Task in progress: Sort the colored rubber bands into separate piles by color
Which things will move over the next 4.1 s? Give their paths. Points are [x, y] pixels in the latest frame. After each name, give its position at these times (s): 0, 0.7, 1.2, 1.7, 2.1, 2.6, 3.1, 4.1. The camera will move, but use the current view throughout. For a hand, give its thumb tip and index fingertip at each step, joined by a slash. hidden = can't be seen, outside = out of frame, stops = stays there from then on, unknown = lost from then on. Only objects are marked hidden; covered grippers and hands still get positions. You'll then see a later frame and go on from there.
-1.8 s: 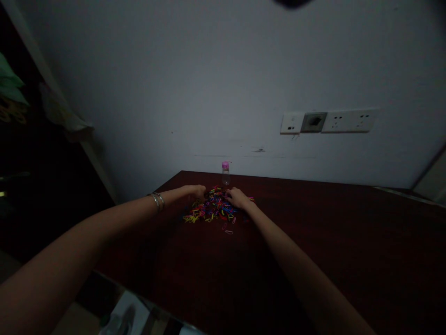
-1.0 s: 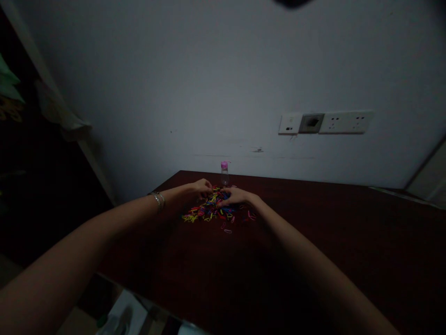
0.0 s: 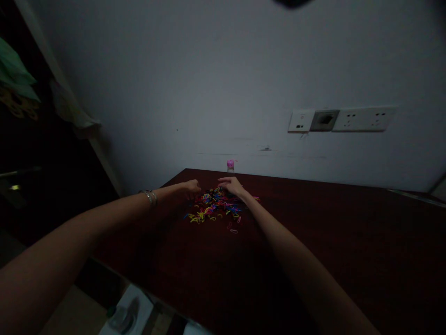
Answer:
bunch of colored rubber bands: [217, 205] [232, 204] [221, 201] stops
left hand: [202, 194]/[199, 196] [228, 198]/[228, 196] [261, 223]/[268, 220] [252, 208]/[254, 209] [265, 220]/[266, 216] [273, 204]/[267, 203] [281, 208]/[278, 201] [276, 208]/[273, 203]
right hand: [221, 187]/[217, 181] [247, 189]/[245, 183] [251, 191]/[249, 194] [265, 191]/[263, 191] [281, 200]/[277, 200] [303, 208]/[298, 203] [301, 213]/[298, 206] unknown

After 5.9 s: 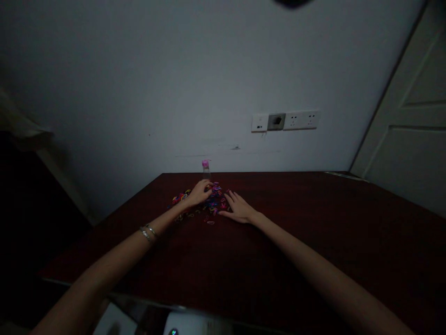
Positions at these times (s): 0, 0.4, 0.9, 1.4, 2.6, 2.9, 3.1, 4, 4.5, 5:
bunch of colored rubber bands: [209, 201] [197, 199] [199, 199] [199, 199] [195, 200] [190, 202] [190, 202] [234, 186] [273, 194] [271, 200]
left hand: [211, 190]/[214, 186] [183, 195]/[179, 190] [177, 191]/[180, 189] [180, 187]/[186, 187] [190, 193]/[195, 195] [185, 188]/[192, 192] [179, 187]/[185, 195] [204, 201]/[202, 195] [210, 206]/[210, 200] [207, 203]/[203, 196]
right hand: [221, 213]/[225, 194] [209, 208]/[217, 190] [219, 181]/[221, 185] [217, 179]/[213, 185] [198, 208]/[208, 193] [189, 211]/[194, 192] [193, 209]/[191, 201] [236, 185]/[233, 184] [277, 190]/[270, 188] [271, 181]/[268, 182]

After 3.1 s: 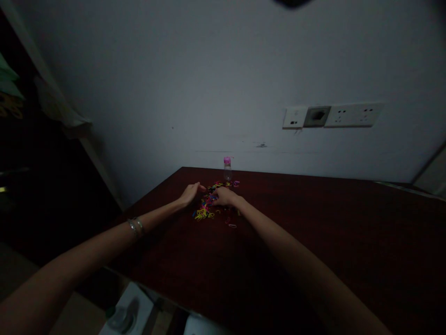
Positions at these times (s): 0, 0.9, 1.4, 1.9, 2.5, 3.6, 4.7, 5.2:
bunch of colored rubber bands: [211, 199] [265, 189] [313, 203] [314, 212] [314, 212] [314, 212] [217, 206] [213, 203]
left hand: [200, 182]/[206, 190] [225, 200]/[222, 192] [231, 205]/[230, 198] [228, 201]/[223, 194] [223, 200]/[224, 198] [281, 184]/[282, 182] [203, 218]/[216, 198] [207, 212]/[215, 207]
right hand: [213, 206]/[211, 197] [261, 186]/[258, 184] [311, 197]/[302, 193] [305, 186]/[300, 186] [303, 200]/[297, 192] [315, 203]/[307, 198] [221, 220]/[222, 195] [218, 210]/[215, 207]

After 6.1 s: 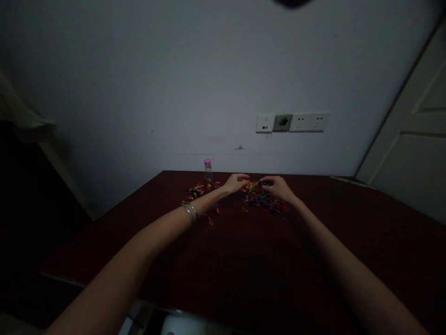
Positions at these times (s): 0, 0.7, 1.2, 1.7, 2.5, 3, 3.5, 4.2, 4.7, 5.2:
bunch of colored rubber bands: [254, 190] [268, 201] stops
left hand: [249, 182]/[250, 180] [211, 170]/[214, 173] [187, 186]/[187, 186] [193, 184]/[193, 185] [200, 180]/[202, 186] [197, 186]/[200, 186] [200, 186]/[200, 191] [200, 192]/[201, 196] [197, 196]/[198, 198] [194, 216]/[201, 207]
right hand: [262, 186]/[257, 183] [258, 179]/[256, 177] [228, 182]/[225, 181] [217, 181]/[215, 182] [211, 183]/[208, 183] [207, 187]/[203, 188] [208, 189]/[205, 191] [218, 187]/[216, 189] [209, 196]/[211, 199] [205, 217]/[203, 210]

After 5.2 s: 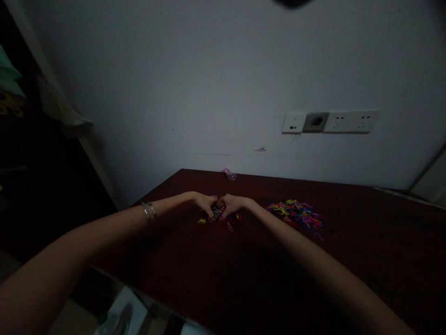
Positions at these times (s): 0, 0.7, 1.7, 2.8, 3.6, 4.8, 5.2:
left hand: [212, 218]/[219, 210] [222, 210]/[224, 209] [269, 182]/[271, 184] [227, 202]/[227, 204] [207, 225]/[216, 213] [264, 184]/[266, 174] [252, 186]/[255, 184]
right hand: [223, 220]/[221, 212] [230, 209]/[227, 207] [298, 184]/[290, 182] [243, 204]/[236, 206] [230, 231]/[225, 215] [292, 187]/[285, 182] [283, 196]/[275, 193]

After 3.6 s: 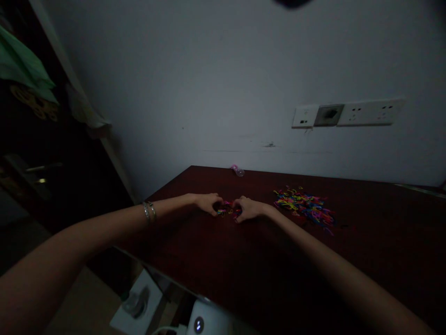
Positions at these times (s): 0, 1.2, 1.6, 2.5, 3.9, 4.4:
left hand: [216, 217]/[224, 206] [272, 179]/[274, 169] [259, 180]/[263, 179] [213, 204]/[219, 206] [219, 221]/[229, 215] [227, 220]/[231, 220]
right hand: [238, 223]/[233, 208] [302, 181]/[294, 177] [291, 190]/[283, 187] [235, 205]/[230, 205] [244, 224]/[235, 212] [241, 220]/[236, 221]

